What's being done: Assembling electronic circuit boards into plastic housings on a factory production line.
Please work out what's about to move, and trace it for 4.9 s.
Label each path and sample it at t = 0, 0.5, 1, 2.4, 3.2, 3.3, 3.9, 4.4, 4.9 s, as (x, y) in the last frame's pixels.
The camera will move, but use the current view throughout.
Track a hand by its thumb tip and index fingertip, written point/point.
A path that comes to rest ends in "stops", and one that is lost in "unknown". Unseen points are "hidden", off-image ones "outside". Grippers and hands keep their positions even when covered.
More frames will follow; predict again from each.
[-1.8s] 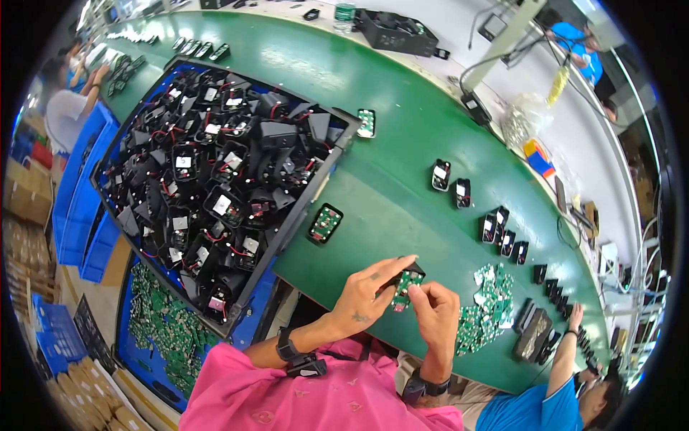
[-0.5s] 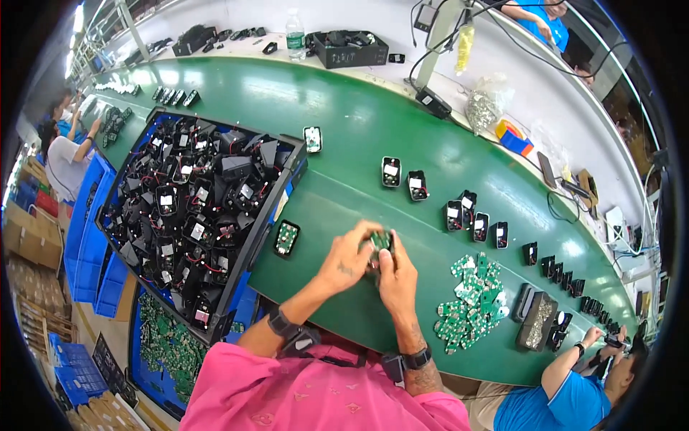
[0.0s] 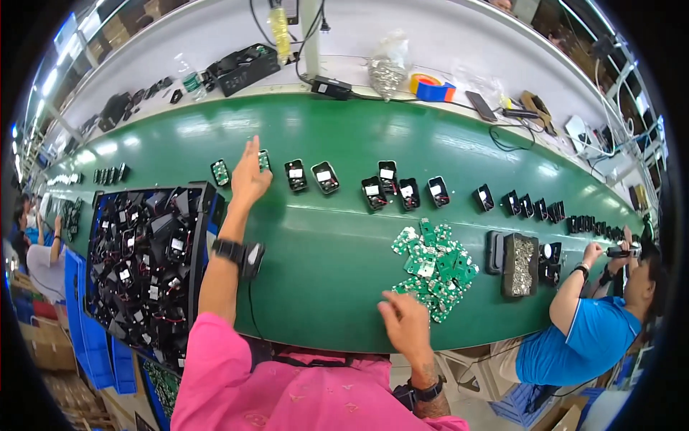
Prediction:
black plastic housing: (264, 161) (224, 180) stops
green circuit board: (264, 159) (228, 165) stops
black plastic housing: (296, 176) (304, 199) (340, 305) (345, 298) (335, 283) (329, 278) (331, 290) stops
green circuit board: hidden hidden (378, 273) (361, 304) (345, 293) (342, 289) (343, 302) stops
left hand: (262, 168)/(254, 141) (314, 216)/(301, 183) (345, 321)/(358, 291) (353, 324)/(346, 274) (343, 300)/(332, 264) (337, 297)/(323, 261) (336, 310)/(334, 273) (339, 312)/(339, 276) (335, 311)/(332, 272)
right hand: (381, 306)/(386, 292) (416, 256)/(430, 248) (386, 271)/(375, 269) (359, 318)/(371, 280) (354, 301)/(355, 301) (355, 300)/(357, 301) (353, 311)/(358, 313) (354, 312)/(359, 312) (351, 313)/(353, 314)

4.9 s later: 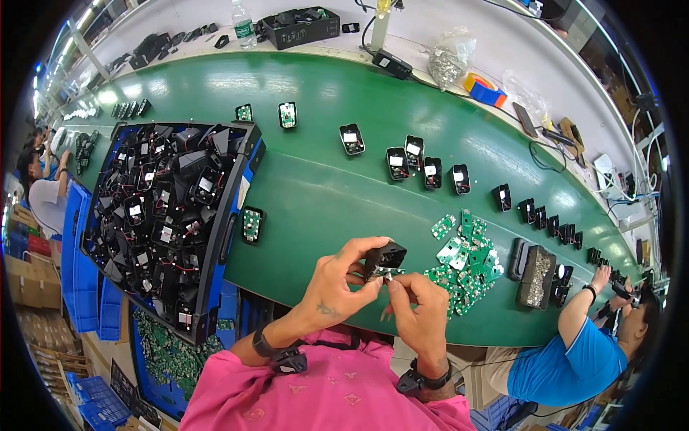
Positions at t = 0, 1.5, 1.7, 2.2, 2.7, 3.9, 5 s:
black plastic housing: (385, 258) (380, 286) (375, 283) (355, 283) (342, 276) (333, 261) (303, 119)
green circuit board: (385, 273) (383, 295) (382, 297) (370, 290) (342, 294) (331, 263) (303, 118)
thin stick tool: (383, 317) (380, 313) hidden hidden hidden (348, 298) (399, 296)
left hand: (377, 281)/(383, 239) (373, 282)/(380, 247) (367, 268)/(363, 229) (371, 274)/(377, 236) (359, 265)/(371, 234) (355, 259)/(360, 234) (294, 123)/(290, 102)
right hand: (392, 285)/(392, 287) (383, 283)/(386, 285) (388, 268)/(393, 269) (388, 265)/(385, 271) (370, 276)/(375, 280) (368, 255)/(373, 239) (406, 279)/(409, 268)

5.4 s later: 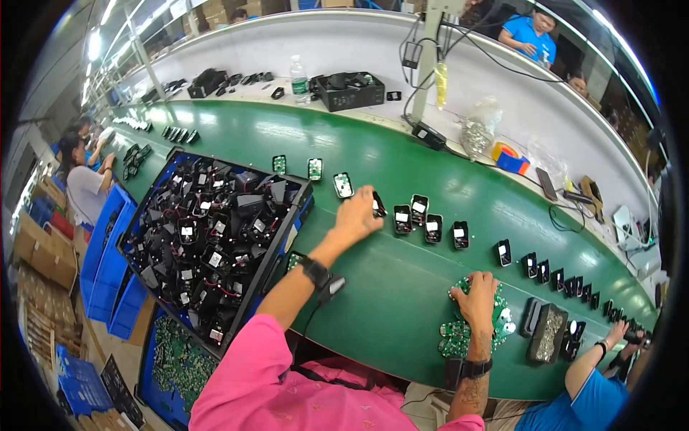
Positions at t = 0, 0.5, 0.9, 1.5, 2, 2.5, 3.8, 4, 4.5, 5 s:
black plastic housing: (377, 205) (394, 316) (393, 304) (391, 302) (396, 310) (396, 311) (402, 300) (403, 303) stops
green circuit board: hidden (410, 310) (412, 305) (398, 322) (399, 318) (392, 317) (400, 321) (401, 323) (390, 312) (400, 313)
left hand: (377, 222)/(368, 193) (390, 339)/(411, 306) (387, 331)/(405, 295) (394, 338)/(400, 293) (393, 331)/(404, 301) (389, 323)/(400, 299) (388, 326)/(404, 288) (387, 330)/(409, 295) (382, 314)/(390, 288) (382, 320)/(388, 285)
right hand: (457, 291)/(472, 275) (419, 316)/(430, 274) (415, 319)/(415, 304) (413, 325)/(414, 315) (408, 321)/(415, 308) (398, 322)/(399, 314) (406, 331)/(409, 328) (403, 332)/(407, 330) (400, 318)/(406, 319) (398, 312)/(396, 314)

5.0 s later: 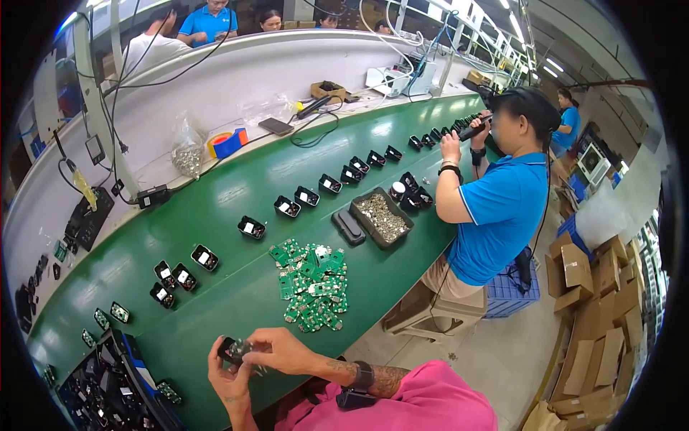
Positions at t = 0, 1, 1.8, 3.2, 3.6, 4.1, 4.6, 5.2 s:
black plastic housing: (230, 350) (236, 354) (202, 366) (122, 314) (114, 322) stops
green circuit board: (243, 350) (241, 359) (204, 371) (122, 314) (114, 322) stops
black plastic housing: (163, 295) (163, 295) (163, 295) (163, 295) (144, 304) (196, 341) (212, 350) (246, 364)
left hand: (249, 363)/(223, 339) (247, 357)/(227, 338) (246, 366)/(233, 342) (139, 308)/(129, 294) (164, 315)/(136, 288) (229, 342)/(197, 323) (246, 350)/(215, 336) (266, 366)/(259, 349)
right hand: (245, 350)/(249, 350) (244, 360)/(256, 364) (252, 350)/(263, 352) (250, 349)/(245, 340) (303, 316)/(307, 296) (295, 326)/(294, 308) (290, 332)/(289, 313) (296, 336)/(288, 324)

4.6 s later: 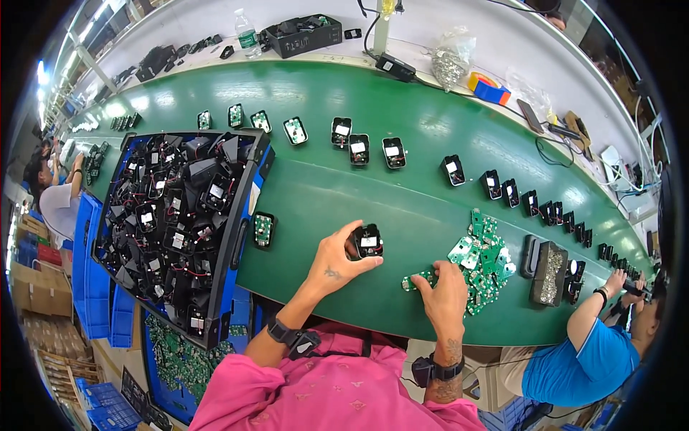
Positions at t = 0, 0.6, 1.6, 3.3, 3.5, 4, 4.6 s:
black plastic housing: (366, 242) (379, 281) (392, 286) (391, 267) (392, 272) (393, 275) (393, 279)
green circuit board: (418, 281) (421, 283) (412, 294) (394, 280) (393, 285) (390, 288) (392, 294)
left hand: (375, 262)/(359, 224) (381, 294)/(384, 272) (394, 312)/(397, 271) (386, 288)/(390, 248) (383, 291)/(395, 250) (380, 296)/(397, 254) (376, 302)/(402, 264)
right hand: (419, 283)/(436, 269) (420, 291)/(428, 277) (429, 284)/(423, 286) (405, 292)/(406, 289) (401, 296)/(403, 293) (398, 301)/(399, 298) (398, 304)/(399, 304)

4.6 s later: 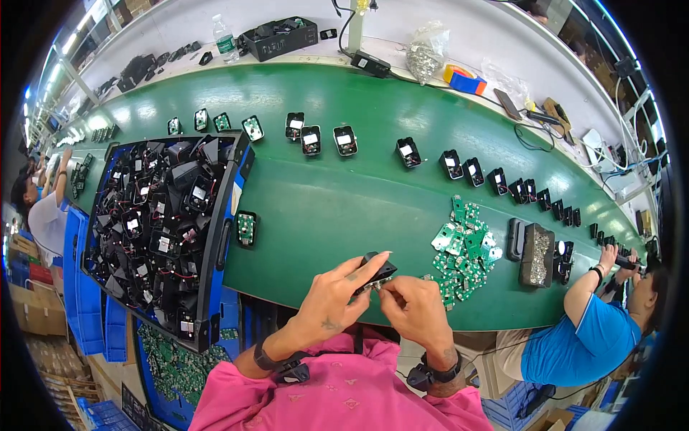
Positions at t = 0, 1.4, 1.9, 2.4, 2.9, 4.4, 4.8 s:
black plastic housing: (378, 268) (372, 267) (382, 260) (374, 267) (372, 268) (333, 128) (333, 128)
green circuit board: (378, 283) (386, 278) (379, 277) (374, 272) (372, 267) hidden (330, 127)
pair of black plastic housings: (328, 140) (328, 140) (328, 140) (328, 140) (328, 140) (328, 140) (220, 134)
thin stick tool: hidden hidden hidden (361, 308) (358, 309) (303, 248) (307, 253)
left hand: (362, 292)/(385, 252) (371, 285)/(381, 250) (367, 276)/(382, 246) (366, 277)/(378, 252) (363, 268)/(371, 248) (308, 248)/(306, 240) (312, 247)/(310, 239)
right hand: (385, 293)/(386, 293) (394, 278)/(391, 288) (387, 276)/(390, 287) (382, 273)/(389, 282) (378, 272)/(382, 246) (326, 152)/(334, 111) (289, 149)/(303, 118)

